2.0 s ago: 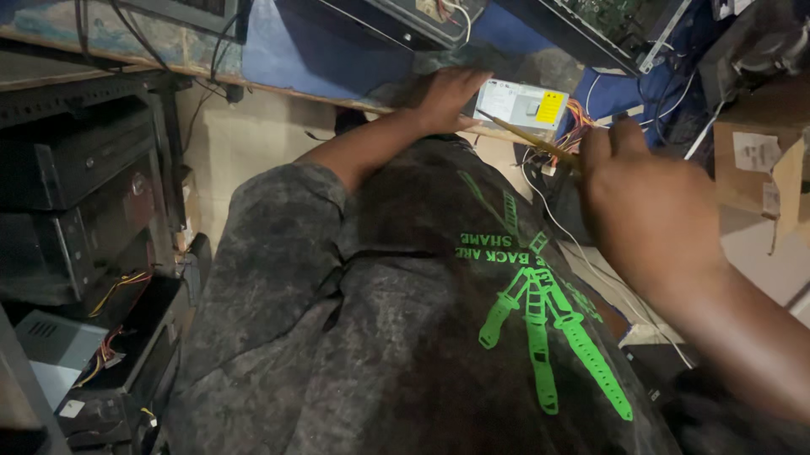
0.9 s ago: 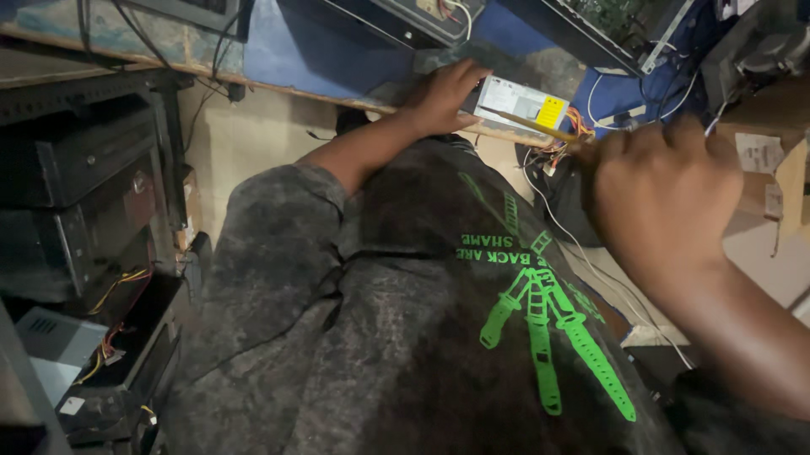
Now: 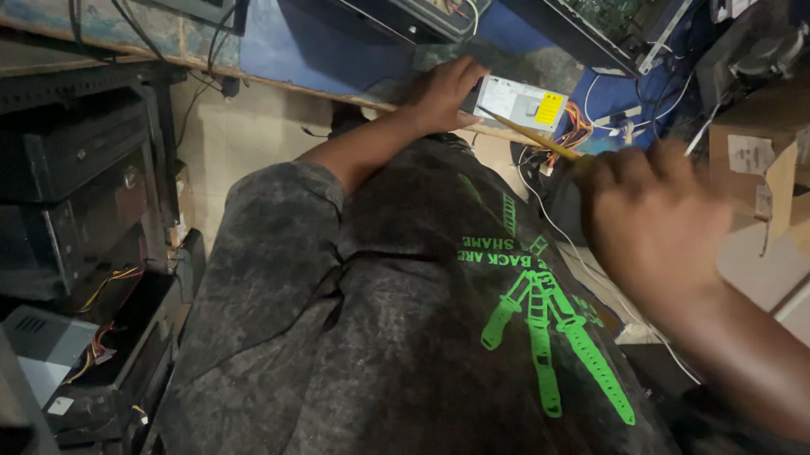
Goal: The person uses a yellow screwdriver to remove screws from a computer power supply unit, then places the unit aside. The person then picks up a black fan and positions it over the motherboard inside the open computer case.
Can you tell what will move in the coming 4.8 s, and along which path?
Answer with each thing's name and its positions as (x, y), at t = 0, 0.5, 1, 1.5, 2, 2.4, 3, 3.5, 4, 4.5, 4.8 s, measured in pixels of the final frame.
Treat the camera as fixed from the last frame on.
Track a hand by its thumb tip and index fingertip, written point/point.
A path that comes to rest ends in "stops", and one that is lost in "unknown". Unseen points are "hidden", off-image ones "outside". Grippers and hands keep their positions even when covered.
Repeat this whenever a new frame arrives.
yellow screwdriver: (547, 144) (548, 143) (548, 143) (546, 148) (542, 150) (557, 149) (545, 154) (544, 154) (536, 147) (559, 145) (646, 150)
left hand: (494, 120)/(508, 53) (490, 118)/(504, 54) (491, 118)/(505, 53) (495, 117)/(511, 51) (495, 120)/(509, 52) (496, 118)/(510, 55) (497, 122)/(507, 57) (495, 118)/(506, 58) (489, 120)/(502, 55) (484, 118)/(498, 58) (469, 124)/(478, 55)
right hand: (588, 177)/(602, 174) (587, 173)/(611, 180) (583, 172)/(619, 186) (601, 185)/(615, 196) (590, 190)/(590, 176) (593, 199)/(630, 172) (585, 197)/(619, 189) (604, 197)/(613, 209) (584, 190)/(588, 188) (602, 178)/(632, 186) (664, 189)/(692, 193)

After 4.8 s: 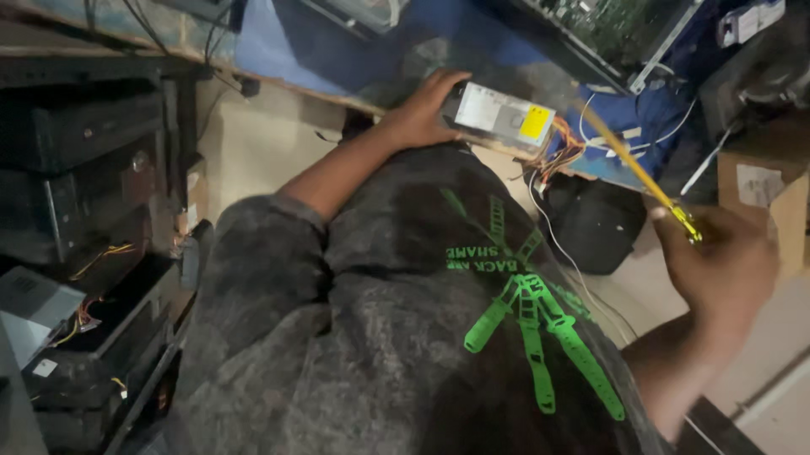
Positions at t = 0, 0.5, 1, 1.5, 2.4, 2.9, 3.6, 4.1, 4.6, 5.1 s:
yellow screwdriver: (639, 172) (578, 121) (539, 139) (529, 133) (539, 142) (536, 128) (546, 110) (545, 107) (538, 113) (528, 135)
silver power supply unit: (502, 118) (500, 118) (481, 132) (485, 131) (507, 113) (514, 114) stops
left hand: (467, 136)/(478, 68) (455, 131)/(464, 65) (413, 137)/(437, 103) (424, 156)/(442, 99) (440, 132)/(470, 63) (377, 66)/(370, 47) outside outside (448, 25)/(447, 0) (459, 39)/(461, 20)
right hand: (655, 213)/(686, 220) (601, 177)/(598, 178) (553, 190)/(550, 192) (549, 172)/(550, 169) (558, 184)/(557, 184) (558, 175)/(558, 173) (570, 154)/(564, 153) (572, 155)/(565, 155) (578, 172)/(569, 169) (570, 188)/(563, 180)

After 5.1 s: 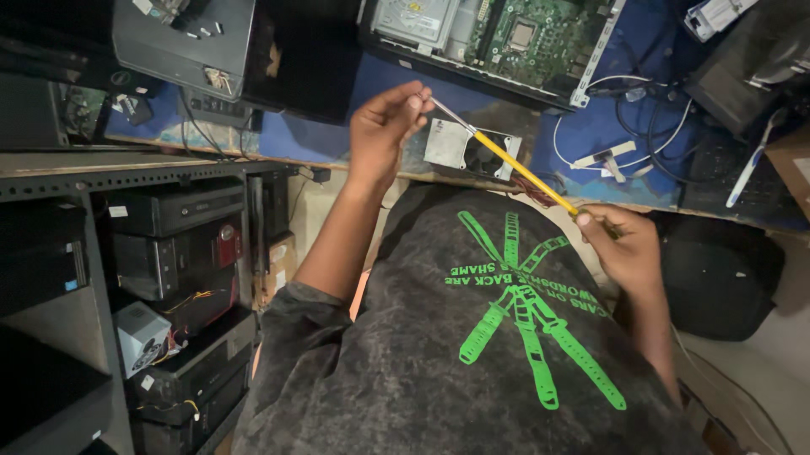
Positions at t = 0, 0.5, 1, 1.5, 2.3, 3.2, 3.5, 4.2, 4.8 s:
yellow screwdriver: (525, 172) (523, 181) (530, 190) (518, 188) (497, 168) (485, 133) (485, 132) (494, 127) (465, 110)
left hand: (416, 102)/(420, 88) (418, 111)/(421, 94) (416, 107)/(420, 95) (429, 109)/(439, 105) (454, 135)/(473, 116) (457, 128)/(482, 128) (456, 134)/(483, 131) (471, 143)/(486, 126) (479, 138)/(483, 121)
right hand: (583, 218)/(578, 211) (580, 223)/(571, 221) (593, 226)/(583, 207) (556, 251)/(572, 239) (512, 195)/(521, 185) (501, 142)/(512, 133) (501, 143)/(511, 130) (467, 124)/(516, 121) (469, 113)/(492, 94)

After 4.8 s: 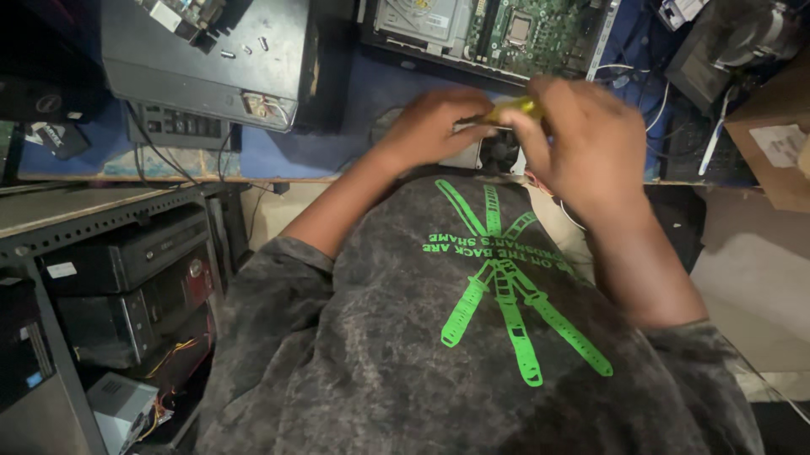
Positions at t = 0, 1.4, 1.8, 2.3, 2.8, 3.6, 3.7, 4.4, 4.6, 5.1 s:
yellow screwdriver: (506, 112) (519, 115) (501, 118) (497, 119) (532, 119) (487, 132) (488, 131) (493, 128) (494, 128) hidden
left hand: (487, 135)/(487, 117) (486, 130)/(499, 112) (482, 129)/(497, 114) (487, 129)/(499, 114) (497, 132)/(492, 116) (477, 139)/(480, 128) (476, 139)/(482, 133) (471, 149)/(472, 138) (484, 131)/(490, 115) (479, 139)/(483, 133)
right hand: (510, 115)/(537, 94) (492, 110)/(547, 100) (497, 136)/(524, 109) (509, 137)/(508, 114) (505, 102)/(542, 102) (522, 78)/(504, 132) (479, 118)/(494, 142) (478, 171)/(526, 166) (563, 58)/(527, 111) (493, 109)/(496, 132)

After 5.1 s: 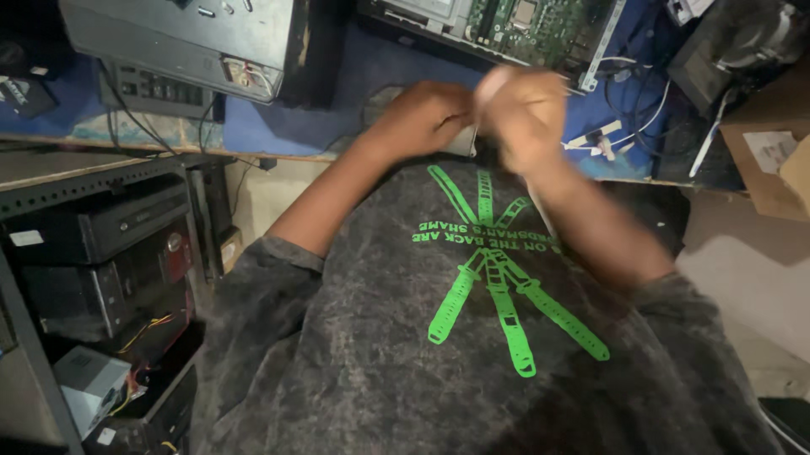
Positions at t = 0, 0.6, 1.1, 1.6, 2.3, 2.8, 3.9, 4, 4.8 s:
yellow screwdriver: hidden hidden (491, 112) hidden hidden hidden (622, 179) (629, 184) (606, 209)
left hand: (474, 126)/(478, 119) (484, 117)/(486, 103) (478, 118)/(485, 106) (474, 130)/(477, 123) (481, 121)/(483, 108) (474, 124)/(478, 113) (200, 18)/(195, 5) (194, 13)/(193, 7) (435, 127)/(434, 127)
right hand: (491, 95)/(492, 120) (550, 39)/(518, 101) (544, 60)/(519, 107) (484, 163)/(519, 169) (537, 51)/(515, 110) (484, 132)/(488, 143) (783, 227)/(710, 232) (788, 239)/(720, 238) (770, 241)/(690, 263)

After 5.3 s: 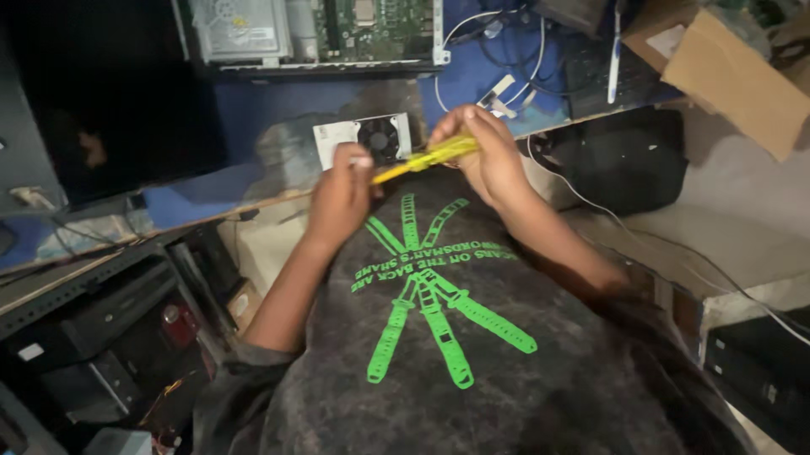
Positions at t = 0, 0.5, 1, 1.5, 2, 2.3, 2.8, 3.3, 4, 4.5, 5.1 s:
yellow screwdriver: (415, 164) (323, 170) (314, 142) (310, 149) (321, 144) (321, 142) (315, 146) (315, 146) (309, 154) (319, 170) (332, 181)
small blue screwdriver: hidden hidden (539, 51) (534, 43) (536, 35) hidden hidden hidden (514, 80) (463, 130) hidden
dark metal box: (572, 13) (572, 13) (572, 13) (572, 13) outside outside outside outside stops
left hand: (367, 162)/(364, 157) (289, 193)/(292, 196) (285, 164)/(289, 168) (285, 168)/(289, 173) (294, 161)/(298, 165) (294, 160)/(299, 163) (291, 162)/(297, 167) (291, 164)/(297, 170) (287, 177)/(294, 180) (300, 193)/(308, 195) (301, 207)/(305, 207)
right hand: (473, 111)/(455, 131) (495, 128)/(491, 129) (538, 40)/(550, 35) (522, 29)/outside (516, 19)/outside outside outside outside (497, 65)/(510, 50) (446, 124)/(448, 117) (378, 110)/(379, 101)

